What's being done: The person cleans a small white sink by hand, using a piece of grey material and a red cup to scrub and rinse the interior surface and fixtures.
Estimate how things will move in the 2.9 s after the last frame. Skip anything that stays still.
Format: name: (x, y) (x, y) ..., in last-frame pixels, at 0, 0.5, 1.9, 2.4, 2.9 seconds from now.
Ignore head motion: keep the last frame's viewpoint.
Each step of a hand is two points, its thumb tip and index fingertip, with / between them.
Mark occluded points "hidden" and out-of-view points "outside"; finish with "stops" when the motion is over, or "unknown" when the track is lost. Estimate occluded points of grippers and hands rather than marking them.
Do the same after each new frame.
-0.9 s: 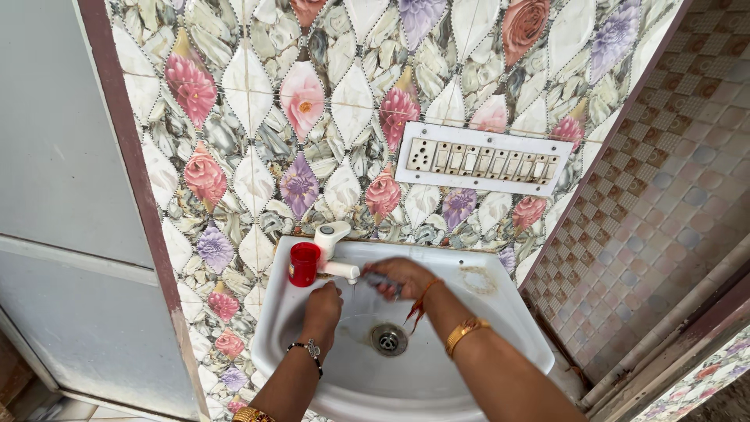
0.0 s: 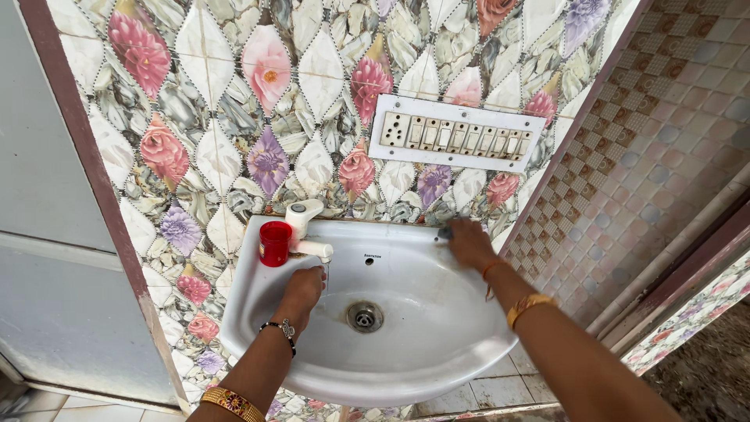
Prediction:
grey scrubbing pad: (445, 233) (443, 295) (446, 297) (388, 282) (428, 322)
left hand: (321, 267)/(328, 279) (327, 267)/(333, 281) (334, 292)/(334, 302) (331, 292)/(330, 296) (328, 291)/(328, 297)
right hand: (451, 238)/(451, 226) (449, 296)/(443, 295) (450, 290)/(449, 289) (396, 280)/(391, 281) (423, 317)/(429, 307)

